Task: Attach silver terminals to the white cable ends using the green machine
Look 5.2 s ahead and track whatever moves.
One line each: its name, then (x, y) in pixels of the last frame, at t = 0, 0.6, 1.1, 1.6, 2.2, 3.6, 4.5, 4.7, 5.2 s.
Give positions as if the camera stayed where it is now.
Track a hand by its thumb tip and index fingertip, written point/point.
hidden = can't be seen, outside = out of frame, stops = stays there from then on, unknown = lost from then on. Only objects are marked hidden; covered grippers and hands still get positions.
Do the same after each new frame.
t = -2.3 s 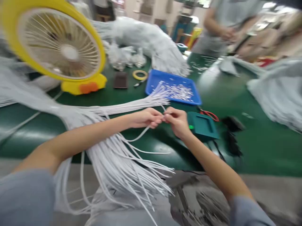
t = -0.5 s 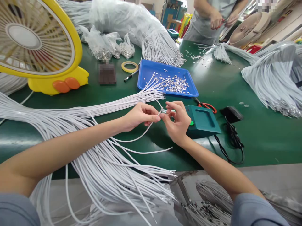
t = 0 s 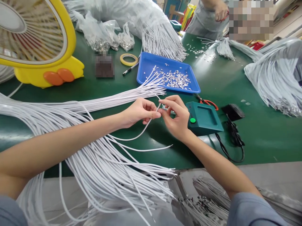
left hand: (167, 116)/(154, 116) (167, 119)/(155, 116) (167, 121)/(155, 117) (162, 114)/(160, 116) (164, 116)/(160, 116) (165, 110)/(158, 117) (165, 110)/(160, 113) stops
right hand: (159, 109)/(157, 102) (161, 106)/(163, 101) (160, 107)/(164, 100) (163, 108)/(164, 104) (161, 109)/(166, 105) (162, 106)/(165, 96) (167, 106)/(169, 98) (167, 107)/(170, 98) (169, 103)/(169, 99)

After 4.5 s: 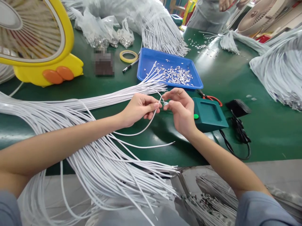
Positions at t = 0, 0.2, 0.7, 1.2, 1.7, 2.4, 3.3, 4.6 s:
white cable: (147, 126) (147, 127) (146, 126) (146, 126) (146, 125) (134, 129) (145, 128) (142, 130)
left hand: (167, 105)/(161, 109) (167, 106)/(161, 109) (167, 105)/(160, 109) (167, 107)/(161, 110) (168, 108)/(161, 109) (157, 107)/(159, 111) (160, 105)/(159, 110) (157, 108)/(158, 102)
right hand: (168, 101)/(171, 93) (169, 102)/(172, 92) (170, 98)/(170, 94) (163, 102)/(167, 96) (167, 100)/(165, 93) (160, 105)/(162, 98) (163, 102)/(158, 105) (174, 111)/(175, 111)

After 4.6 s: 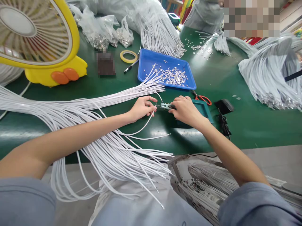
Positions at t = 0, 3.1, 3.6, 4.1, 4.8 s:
white cable: hidden (136, 137) (127, 133) (146, 124) (146, 127)
small pale green clips: (165, 107) (171, 104) (171, 104) (171, 104) hidden
left hand: (157, 108)/(157, 103) (131, 93)/(133, 93) (182, 135)/(173, 142) (175, 110)/(169, 113) (161, 113)/(155, 114)
right hand: (171, 109)/(172, 110) (146, 173)/(153, 170) (135, 134)/(134, 145) (136, 128)/(136, 132) (155, 106)/(154, 108)

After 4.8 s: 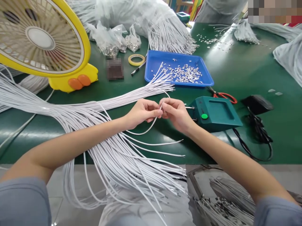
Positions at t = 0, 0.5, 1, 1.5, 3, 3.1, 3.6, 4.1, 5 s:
white cable: (150, 128) (147, 125) (142, 126) (140, 128) (151, 127) stops
right hand: (161, 104)/(160, 107) (169, 98)/(163, 100) (165, 107)/(166, 107) (161, 109)/(160, 109) (162, 107)/(172, 88) (163, 107)/(172, 88) (167, 102)/(170, 88) (170, 106)/(169, 97) (168, 107)/(168, 99)

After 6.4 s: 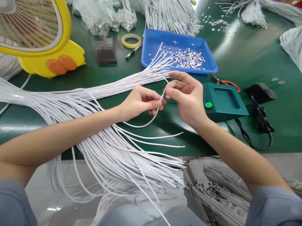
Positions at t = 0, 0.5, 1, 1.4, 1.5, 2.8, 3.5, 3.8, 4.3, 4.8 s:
white cable: (151, 121) (151, 121) (153, 120) (153, 120) (153, 120) (145, 120) stops
left hand: (169, 104)/(164, 107) (169, 104)/(163, 106) (172, 106)/(166, 107) (170, 105)/(165, 105) (170, 105)/(165, 105) (169, 105)/(159, 103) stops
right hand: (164, 89)/(168, 76) (162, 91)/(165, 78) (164, 94)/(167, 84) (164, 92)/(167, 79) (163, 94)/(168, 81) (163, 90)/(166, 77) (166, 92)/(167, 82) (173, 81)/(165, 79) (170, 81)/(161, 92) (163, 94)/(163, 100)

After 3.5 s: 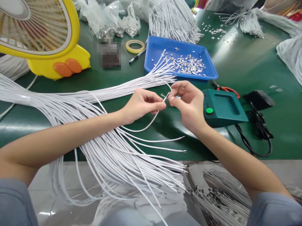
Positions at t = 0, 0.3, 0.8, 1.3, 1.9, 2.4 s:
left hand: (171, 109)/(164, 107) (171, 104)/(163, 108) (172, 106)/(162, 106) (168, 106)/(164, 107) (171, 94)/(164, 100) (172, 103)/(166, 109)
right hand: (169, 97)/(170, 88) (176, 87)/(168, 85) (174, 87)/(164, 97) (166, 99)/(166, 105) (174, 89)/(173, 76) (170, 93)/(167, 98)

